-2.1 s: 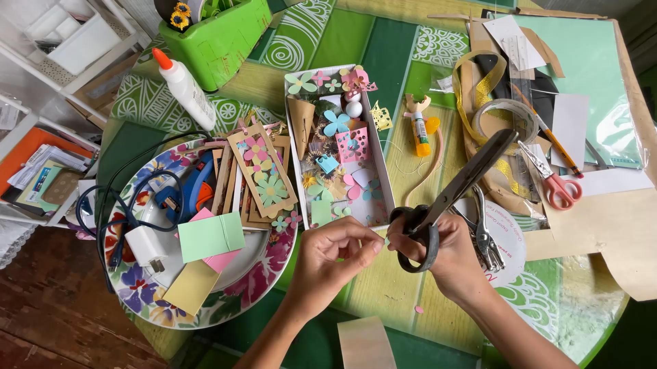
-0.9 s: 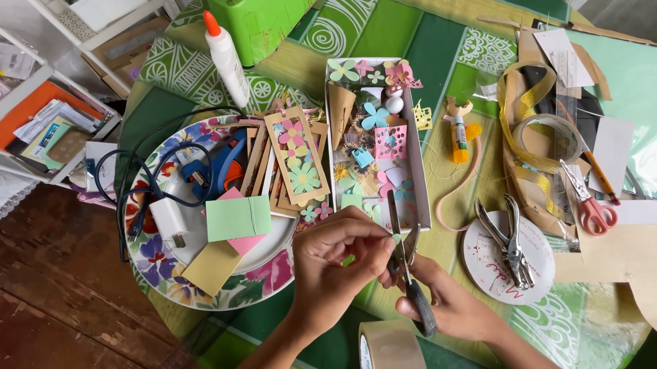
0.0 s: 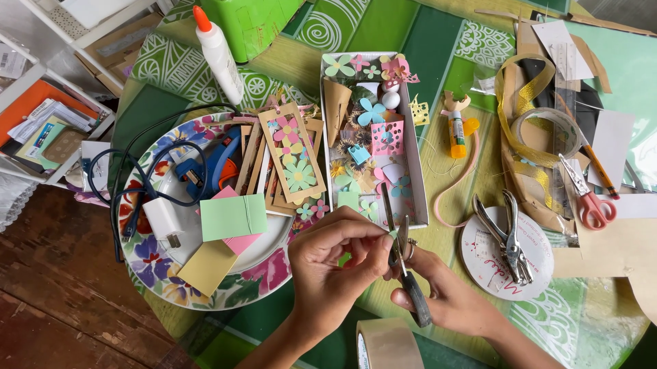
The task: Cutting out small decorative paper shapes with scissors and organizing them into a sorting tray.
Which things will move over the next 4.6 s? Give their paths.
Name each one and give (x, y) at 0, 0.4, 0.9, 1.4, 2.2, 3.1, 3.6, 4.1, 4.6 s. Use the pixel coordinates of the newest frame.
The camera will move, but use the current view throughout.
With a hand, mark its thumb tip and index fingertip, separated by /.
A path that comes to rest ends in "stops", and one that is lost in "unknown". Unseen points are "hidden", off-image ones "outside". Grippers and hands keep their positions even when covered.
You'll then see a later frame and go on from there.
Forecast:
large black-handled scissors: (400, 260) (400, 258) (402, 258) (402, 257) (408, 250) (406, 251) (411, 250) (407, 279) (393, 309)
small green paper flower: (393, 234) (392, 232) (389, 233) (388, 237) (397, 226) (390, 235) (390, 233) (362, 215) (419, 231)
left hand: (389, 239)/(387, 244) (389, 238)/(388, 243) (386, 236)/(385, 249) (385, 243)/(384, 248) (393, 234)/(395, 236) (387, 244)/(385, 251) (388, 243)/(384, 250) (361, 225)/(357, 237) (412, 238)/(416, 231)
right hand: (391, 293)/(385, 278) (395, 293)/(382, 275) (396, 292)/(392, 282) (402, 293)/(397, 282) (402, 283)/(395, 267) (407, 289)/(405, 276) (411, 286)/(415, 277) (432, 289)/(425, 257) (426, 252)/(424, 231)

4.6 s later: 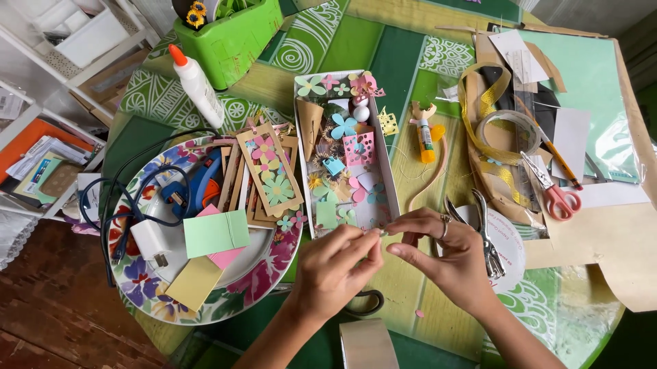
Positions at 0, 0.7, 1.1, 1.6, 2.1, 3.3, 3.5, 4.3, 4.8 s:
small green paper flower: (382, 233) (390, 237) (391, 237) (396, 246) (392, 243) (398, 241) (394, 245) (397, 252) (393, 243)
left hand: (376, 239)/(377, 233) (381, 240)/(383, 231) (386, 244)/(386, 235) (391, 252)/(394, 244) (386, 250)/(390, 247) (393, 252)/(399, 237) (386, 249)/(392, 243) (390, 257)/(391, 258) (384, 241)/(389, 240)
right hand: (390, 251)/(387, 232) (393, 249)/(389, 236) (395, 246)/(393, 238) (402, 248)/(397, 242) (402, 248)/(398, 242) (406, 242)/(405, 240) (403, 248)/(399, 243) (402, 244)/(404, 253) (395, 251)/(395, 253)

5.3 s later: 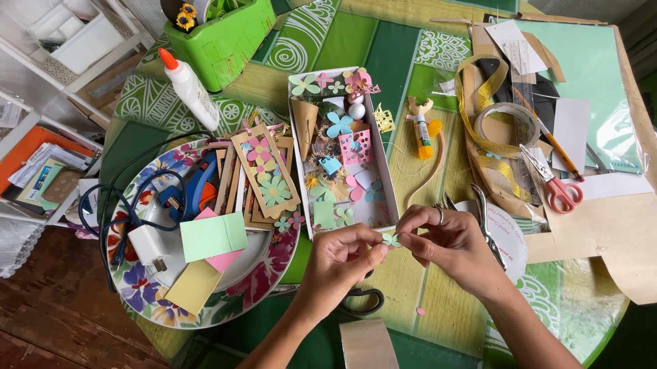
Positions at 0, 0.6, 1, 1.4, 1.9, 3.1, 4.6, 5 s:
small green paper flower: (391, 240) (390, 244) (395, 243) (400, 254) (414, 252) (411, 252) (386, 256) (386, 256)
white cardboard tray of paper shapes: (341, 152) (341, 152) (341, 152) (341, 152) (341, 152) (341, 152) (347, 154) (351, 187)
small light green paper scrap: (323, 214) (323, 214) (323, 214) (323, 214) (323, 214) (323, 214) (323, 214) (336, 257)
left hand: (384, 250)/(386, 257) (383, 246)/(387, 247) (395, 257)/(390, 265) (395, 254)/(394, 260) (391, 254)/(400, 258) (393, 256)/(405, 258) (344, 227)/(332, 212) (334, 266)/(335, 244)
right hand: (401, 239)/(399, 243) (401, 244)/(397, 246) (403, 237)/(402, 242) (402, 249)/(403, 257) (428, 227)/(414, 227) (426, 219)/(419, 206) (398, 236)/(395, 232) (394, 275)/(380, 271)

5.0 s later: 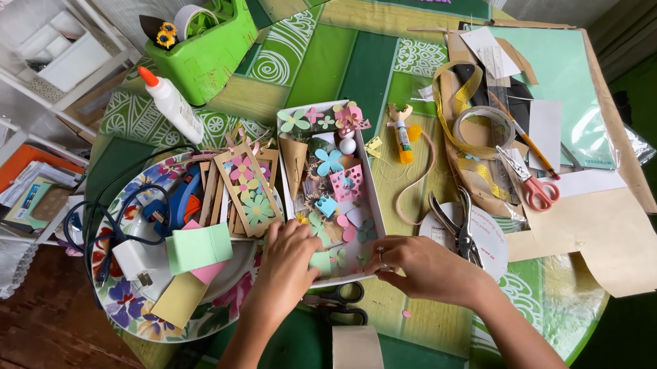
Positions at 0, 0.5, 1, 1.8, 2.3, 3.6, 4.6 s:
small light green paper scrap: (320, 262) (345, 234) (360, 232) (363, 242) (354, 245) (359, 239) (365, 246)
left hand: (319, 271)/(319, 249) (353, 242)/(345, 241) (356, 241)/(359, 236) (359, 246)/(362, 239) (352, 244)/(364, 244) (353, 237)/(354, 240) (358, 242)/(360, 244)
right hand: (375, 278)/(362, 275) (367, 233)/(366, 258) (372, 233)/(372, 244) (377, 243)/(366, 234) (387, 238)/(360, 240) (400, 236)/(362, 228) (374, 240)/(367, 245)

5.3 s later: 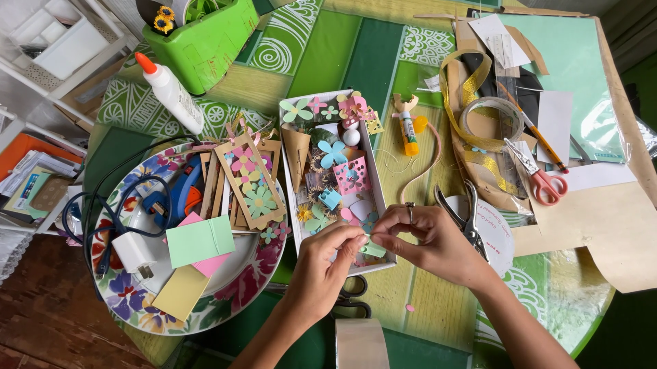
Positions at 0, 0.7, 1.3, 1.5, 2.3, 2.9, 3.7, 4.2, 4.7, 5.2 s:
large black-handled scissors: (340, 299) (340, 299) (340, 299) (340, 299) (328, 293) (406, 211) (294, 259) (310, 257) (304, 258) (317, 258)
small light green paper scrap: (374, 247) (378, 234) (365, 223) (330, 199) (304, 198) (226, 186) (297, 215) (297, 218) (298, 220) (302, 222)
left hand: (363, 237)/(367, 244) (372, 247)/(373, 253) (359, 238)/(360, 236) (321, 215)/(327, 221) (308, 209)/(314, 216) (232, 201)/(239, 213) (303, 232)/(306, 240) (307, 234)/(312, 231) (310, 235)/(314, 242) (312, 238)/(316, 238)
right hand: (376, 241)/(371, 242) (383, 231)/(368, 210) (384, 228)/(373, 207) (363, 302)/(351, 294) (354, 301)/(362, 292) (395, 272)/(375, 217) (341, 299)/(323, 274) (343, 292)/(329, 268) (338, 297)/(324, 272) (341, 293)/(328, 274)

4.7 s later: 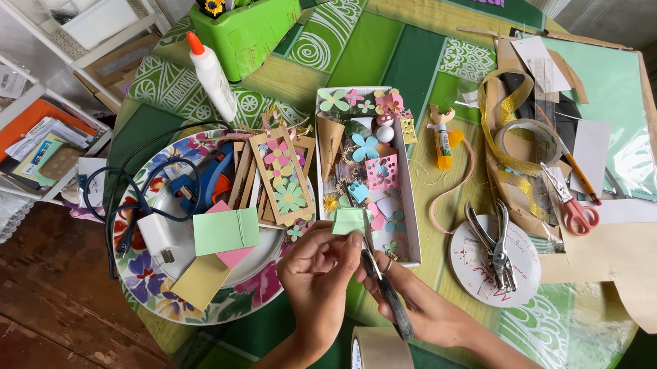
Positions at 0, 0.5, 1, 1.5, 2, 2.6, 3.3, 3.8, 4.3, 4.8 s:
large black-handled scissors: (374, 264) (374, 265) (376, 266) (381, 262) (383, 261) (383, 263) (383, 258) (388, 256) (380, 256) (391, 259)
small light green paper scrap: (348, 221) (351, 224) (354, 228) (355, 222) (357, 224) (363, 218) (364, 220) (376, 217) (372, 224) (387, 221)
left hand: (359, 239)/(362, 247) (361, 242)/(364, 243) (363, 245)/(364, 244) (362, 239)/(362, 255) (358, 244)/(351, 253) (363, 240)/(363, 246) (360, 241)/(361, 244) (377, 249)/(375, 240) (369, 246)/(370, 249) (380, 253)/(376, 243)
right hand: (377, 305)/(356, 276) (374, 300)/(357, 279) (379, 307)/(369, 249) (390, 300)/(364, 270) (392, 299)/(378, 288) (384, 297)/(362, 269) (391, 296)/(376, 283) (392, 288)/(380, 277) (385, 295)/(365, 265) (393, 294)/(368, 269)

